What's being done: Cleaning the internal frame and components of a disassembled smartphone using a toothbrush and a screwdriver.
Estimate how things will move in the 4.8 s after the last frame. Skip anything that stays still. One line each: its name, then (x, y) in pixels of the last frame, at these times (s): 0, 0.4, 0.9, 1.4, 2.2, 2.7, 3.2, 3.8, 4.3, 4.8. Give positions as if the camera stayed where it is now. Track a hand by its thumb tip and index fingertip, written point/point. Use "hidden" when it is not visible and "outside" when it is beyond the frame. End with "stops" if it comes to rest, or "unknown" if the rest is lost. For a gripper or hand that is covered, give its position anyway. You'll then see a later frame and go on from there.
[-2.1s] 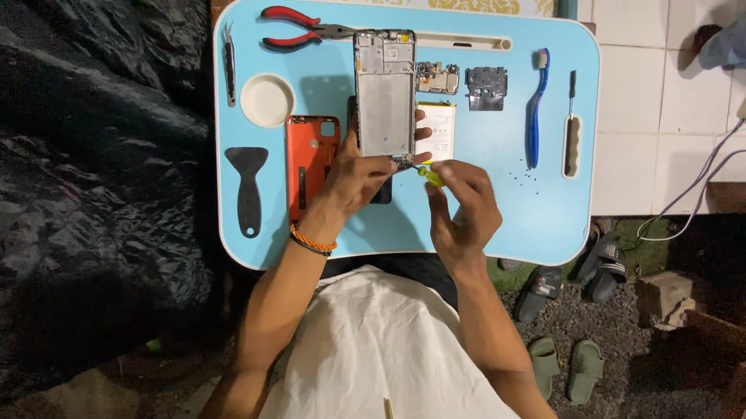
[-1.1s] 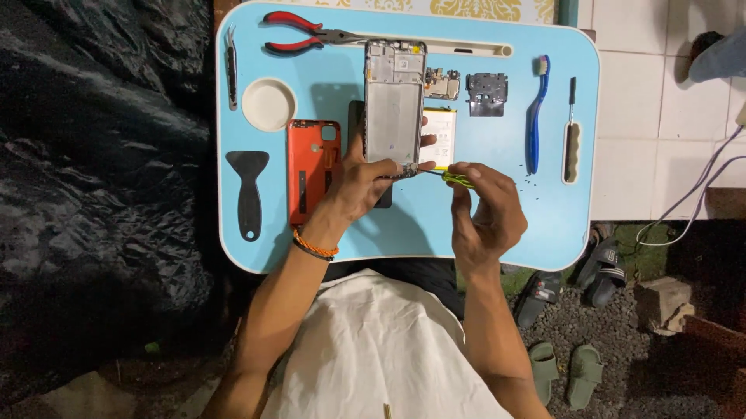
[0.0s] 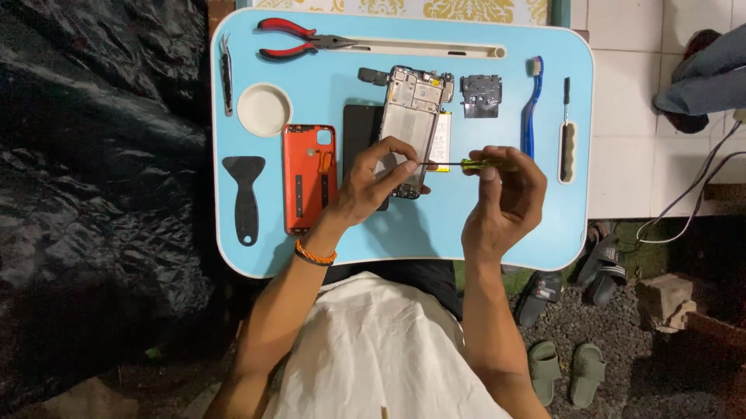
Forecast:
smartphone internal frame: (408, 130) (406, 129) (405, 127) (401, 129) (397, 119) (393, 117) (391, 115) stops
yellow-green screwdriver: (469, 165) (470, 163) hidden hidden (523, 170) (557, 178) (463, 200) (467, 192) (472, 205) (472, 205)
left hand: (414, 164)/(418, 161) (414, 166)/(418, 159) (420, 161)/(429, 160) (406, 154)/(419, 150) (400, 163)/(373, 94) (398, 160)/(375, 92) (391, 145)/(376, 91) (359, 117)/(396, 98) (362, 117)/(403, 104) (359, 114)/(401, 103)
right hand: (492, 169)/(510, 150) (493, 167)/(511, 147) (484, 163)/(466, 156) (421, 162)/(416, 157) (510, 164)/(509, 162) (538, 161)/(536, 155) (455, 197)/(460, 183) (453, 185)/(466, 172) (561, 262)/(562, 225) (499, 198)/(499, 178)

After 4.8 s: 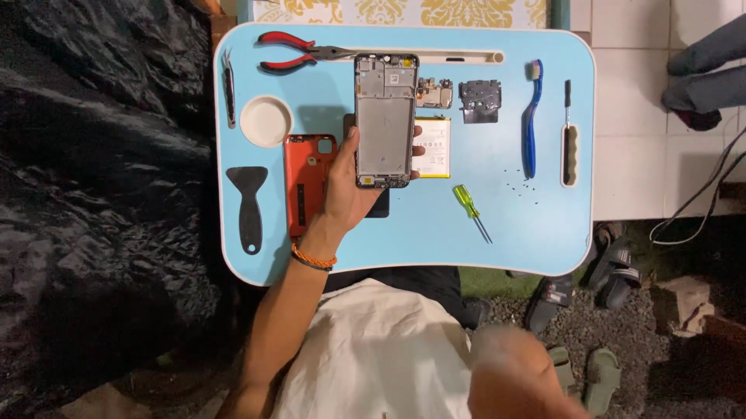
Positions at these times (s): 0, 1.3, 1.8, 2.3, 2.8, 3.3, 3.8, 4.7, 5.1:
smartphone internal frame: (385, 121) (391, 140) (388, 144) (387, 145) (389, 147) (381, 173) (379, 184) (383, 185) (400, 176)
left hand: (355, 125)/(397, 112) (382, 145)/(391, 109) (384, 146)/(384, 104) (382, 145)/(385, 105) (384, 146)/(386, 108) (378, 134)/(387, 106) (371, 131)/(385, 112) (374, 136)/(388, 115) (405, 184)/(397, 140)
right hand: (496, 205)/(496, 185) (392, 203)/(397, 192) (387, 210)/(394, 202) (383, 211)/(393, 208) (383, 212)/(392, 212) (373, 236)/(380, 235) (373, 246)/(378, 245) (377, 252)/(383, 247) (388, 242)/(396, 235)

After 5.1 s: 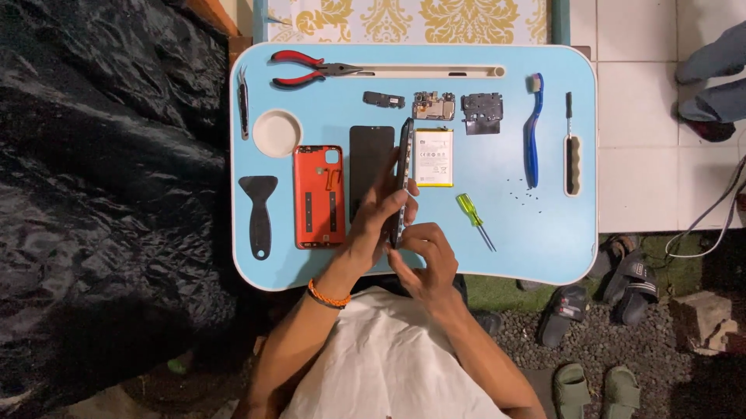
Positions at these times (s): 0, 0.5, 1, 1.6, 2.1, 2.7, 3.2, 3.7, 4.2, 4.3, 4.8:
smartphone internal frame: (403, 184) (390, 190) (388, 194) (381, 188) (386, 183) (388, 182) (380, 177) (401, 196) (403, 198) (402, 195) (396, 196)
blue toothbrush: (530, 129) (530, 129) (530, 128) (509, 138) (431, 155) (431, 194) (418, 254) (437, 181) (450, 174) (444, 172) (437, 178)
left hand: (407, 191)/(400, 150) (397, 181)/(396, 149) (395, 184)/(397, 149) (378, 169)/(396, 159) (381, 168)/(393, 150) (385, 175)/(391, 146) (373, 164)/(388, 143) (398, 183)/(408, 172) (400, 182)/(406, 154) (399, 177)/(408, 152) (394, 181)/(403, 156)
right hand: (391, 248)/(399, 241) (386, 256)/(393, 249) (532, 147)/(547, 137) (516, 150)/(512, 138) (441, 167)/(433, 146) (452, 210)/(435, 192) (434, 263)/(420, 252) (446, 194)/(438, 178) (454, 188)/(453, 167) (448, 189)/(447, 168) (444, 192)/(437, 176)

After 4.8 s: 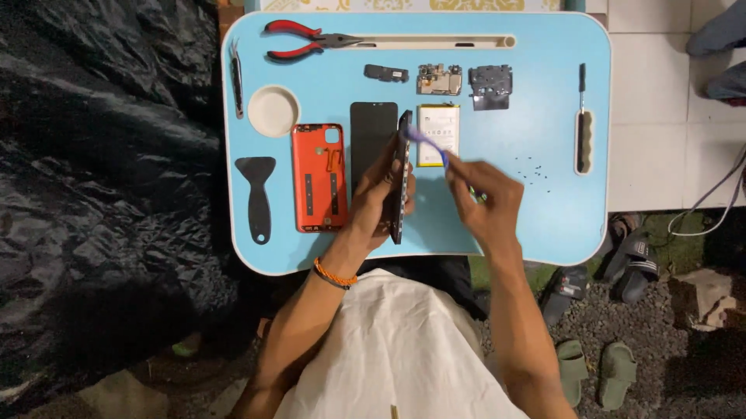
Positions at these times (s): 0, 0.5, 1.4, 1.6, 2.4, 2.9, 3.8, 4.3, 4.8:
smartphone internal frame: (401, 177) (388, 167) (389, 163) (396, 171) (392, 176) (400, 181) (394, 177) (401, 174) (404, 179)
blue toothbrush: (445, 157) (428, 221) (433, 217) (439, 200) (429, 181) (443, 148) (452, 150) (466, 153) (464, 204)
left hand: (399, 161)/(408, 134) (380, 151)/(390, 127) (383, 150)/(391, 125) (391, 159)/(402, 135) (392, 167)/(400, 138) (400, 168)/(409, 138) (379, 167)/(417, 146) (399, 186)/(398, 144) (410, 188)/(404, 150)
right hand: (451, 172)/(444, 155) (438, 227)/(425, 215) (448, 228)/(433, 212) (453, 208)/(436, 196) (440, 191)/(429, 176) (447, 163)/(444, 143) (456, 168)/(452, 147) (473, 172)/(465, 150) (480, 206)/(461, 195)

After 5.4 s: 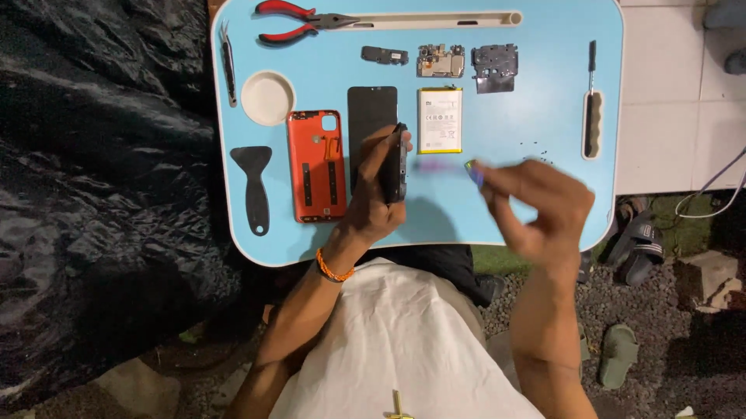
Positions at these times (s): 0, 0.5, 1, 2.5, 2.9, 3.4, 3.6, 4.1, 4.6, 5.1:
smartphone internal frame: (395, 164) (394, 163) (394, 165) (375, 161) (392, 178) (385, 167) (390, 169) (393, 169) (380, 162) (374, 152)
blue toothbrush: (476, 175) (479, 145) (471, 140) (446, 228) (465, 128) (455, 193) (442, 171) (446, 152) (433, 195) (444, 223)
left hand: (402, 178)/(405, 133) (404, 176)/(407, 134) (403, 177)/(406, 137) (376, 140)/(384, 122) (392, 157)/(398, 147) (383, 150)/(388, 140) (388, 156)/(394, 146) (391, 151)/(397, 141) (379, 142)/(391, 131) (371, 139)/(378, 136)
right hand: (491, 190)/(474, 171) (485, 159)/(477, 141) (478, 155)/(467, 139) (459, 228)/(437, 221) (467, 155)/(461, 135) (464, 206)/(449, 190) (449, 183)/(440, 167) (453, 169)/(443, 150) (446, 203)/(429, 197) (453, 232)/(432, 219)

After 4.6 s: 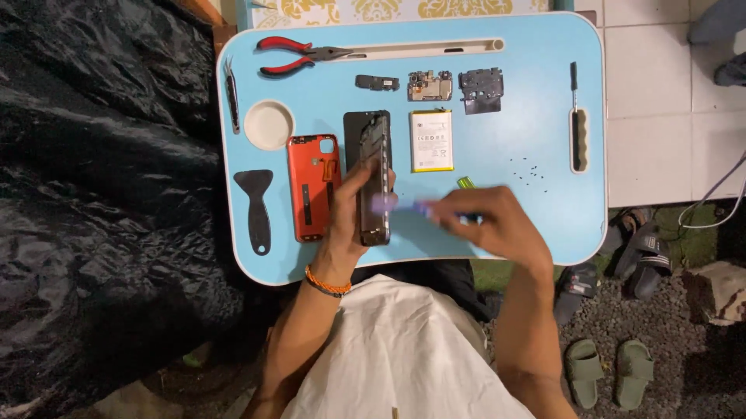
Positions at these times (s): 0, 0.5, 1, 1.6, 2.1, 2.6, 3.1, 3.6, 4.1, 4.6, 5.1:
smartphone internal frame: (374, 180) (367, 171) (401, 181) (419, 196) (390, 192) (397, 198) stops
blue toothbrush: (424, 209) (435, 236) (438, 223) (470, 248) (456, 197) (450, 207) (463, 210) (463, 218) (462, 227) (459, 221) (465, 214)
left hand: (372, 161)/(383, 150) (365, 158)/(371, 156) (379, 169)/(385, 145) (440, 223)/(400, 137) (395, 190)/(393, 136) (399, 190)/(401, 142) (404, 195)/(407, 146) (407, 198)/(406, 148) (411, 206)/(402, 148) (400, 204)/(402, 144) (403, 200)/(404, 148)
right hand: (437, 217)/(421, 212) (443, 244)/(423, 232) (418, 215)/(414, 212) (432, 220)/(436, 212) (463, 201)/(435, 197) (455, 213)/(442, 201) (467, 218)/(457, 204) (469, 225)/(454, 211) (468, 236)/(452, 220) (463, 227)/(450, 213) (470, 223)/(458, 208)

